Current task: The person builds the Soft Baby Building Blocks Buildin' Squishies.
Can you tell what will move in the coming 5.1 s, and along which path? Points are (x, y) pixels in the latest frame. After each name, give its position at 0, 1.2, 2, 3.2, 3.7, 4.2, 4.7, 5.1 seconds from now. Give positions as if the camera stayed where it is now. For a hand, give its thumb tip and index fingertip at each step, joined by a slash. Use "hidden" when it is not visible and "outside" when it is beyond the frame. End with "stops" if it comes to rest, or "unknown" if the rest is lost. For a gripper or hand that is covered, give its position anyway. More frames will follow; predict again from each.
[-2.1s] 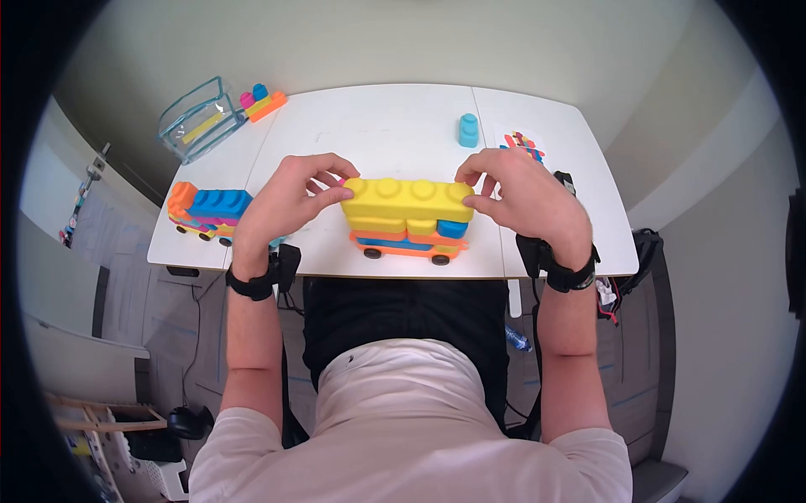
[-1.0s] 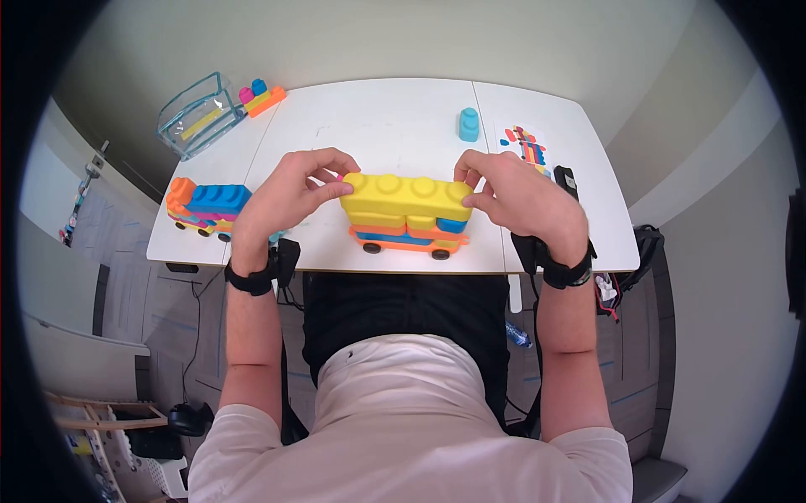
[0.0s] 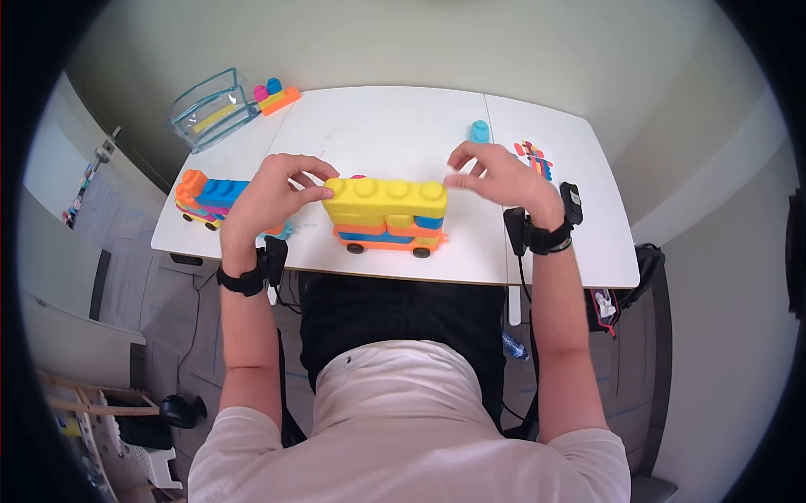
light blue two-stud block: (479, 132) (456, 139) (474, 104) (404, 166) (391, 173) (392, 179) (380, 181) (398, 179)
pink single-stud block: (359, 177) (359, 177) (359, 177) hidden (337, 127) (367, 142) (408, 163) (454, 158)
left hand: (327, 189)/(332, 173) (329, 189)/(336, 171) (331, 166)/(323, 114) (364, 190)/(367, 180) (342, 129)/(331, 102) (372, 153)/(365, 119) (404, 174)/(398, 117) (384, 174)/(386, 149)
right hand: (446, 180)/(456, 164) (466, 162)/(463, 143) (478, 147)/(473, 115) (433, 188)/(417, 152) (424, 185)/(405, 150) (420, 193)/(404, 159) (415, 192)/(419, 135) (456, 170)/(467, 136)

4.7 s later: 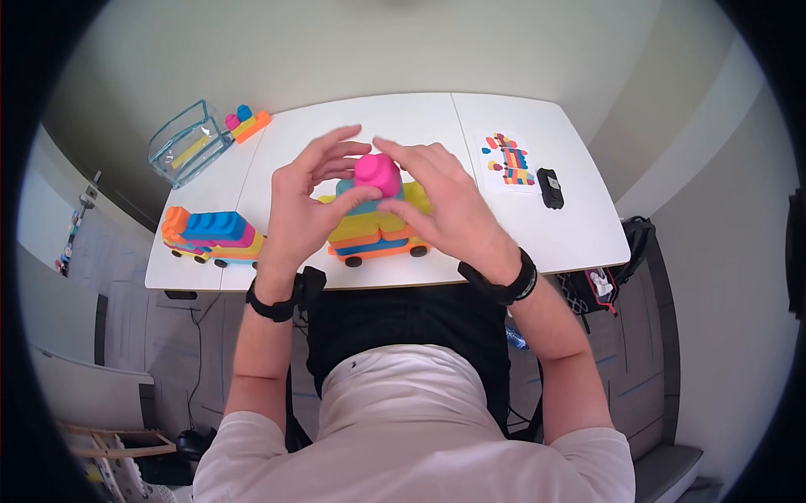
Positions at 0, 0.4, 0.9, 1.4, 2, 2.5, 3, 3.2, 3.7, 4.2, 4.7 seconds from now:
yellow block wagon with orange wheeled base: (375, 229) (375, 229) (379, 229) (378, 229) (398, 209) (406, 196) (398, 195) stops
light blue two-stud block: (353, 196) (370, 192) (372, 191) (368, 191) (396, 170) (406, 154) (398, 155) stops
pink single-stud block: (377, 175) (422, 163) (419, 180) (415, 183) (445, 166) (452, 159) (444, 157) stops
multicolored two-car block train: (214, 235) (214, 235) (214, 235) (214, 235) (214, 235) (197, 242) (218, 239) (232, 236) (255, 219) (266, 215) (268, 218)
left hand: (375, 186)/(361, 131) (357, 188)/(356, 164) (355, 186)/(357, 170) (349, 189)/(356, 176) (241, 232)/(245, 189) (236, 214)/(251, 192) (254, 232)/(265, 187) (253, 232)/(263, 193) (295, 196)/(301, 172) (311, 179)/(315, 159) (315, 184)/(319, 164)
right hand: (388, 202)/(384, 146) (426, 174)/(432, 140) (425, 193)/(424, 162) (423, 197)/(420, 164) (447, 181)/(450, 148) (457, 172)/(461, 138) (449, 168)/(451, 137) stops

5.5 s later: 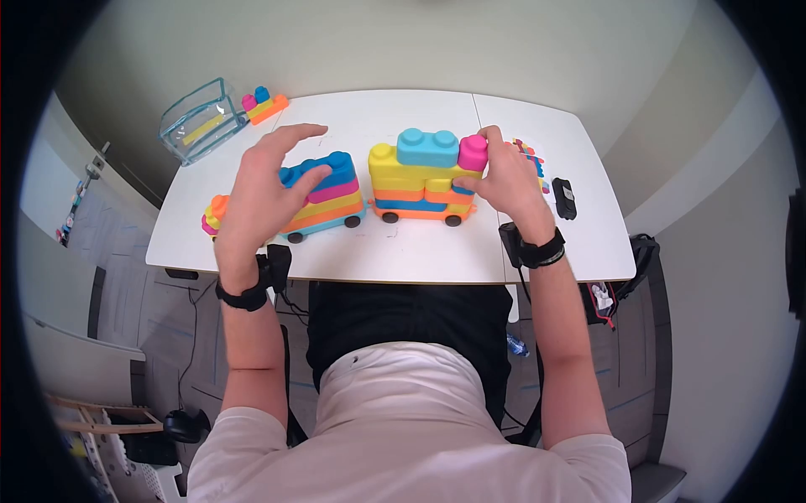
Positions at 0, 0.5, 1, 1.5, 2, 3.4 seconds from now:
yellow block wagon with orange wheeled base: (421, 187) (467, 167) (472, 166) (472, 166) (471, 162) (489, 164)
light blue two-stud block: (427, 147) (480, 128) (486, 129) (485, 129) (482, 125) (495, 128)
pink single-stud block: (472, 152) (509, 150) (516, 151) (513, 153) (508, 148) (528, 150)
multicolored two-car block train: (305, 197) (362, 156) (363, 146) (365, 146) (365, 144) (372, 138)
left hand: (323, 164)/(323, 128) (289, 135)/(285, 119) (296, 172)/(298, 143) (294, 163)/(300, 136) (314, 174)/(298, 131) (291, 126)/(281, 99)
right hand: (459, 179)/(481, 138) (492, 172)/(527, 152) (501, 174)/(531, 152) (511, 168)/(519, 128) (510, 173)/(513, 128) (550, 141)/(575, 118)

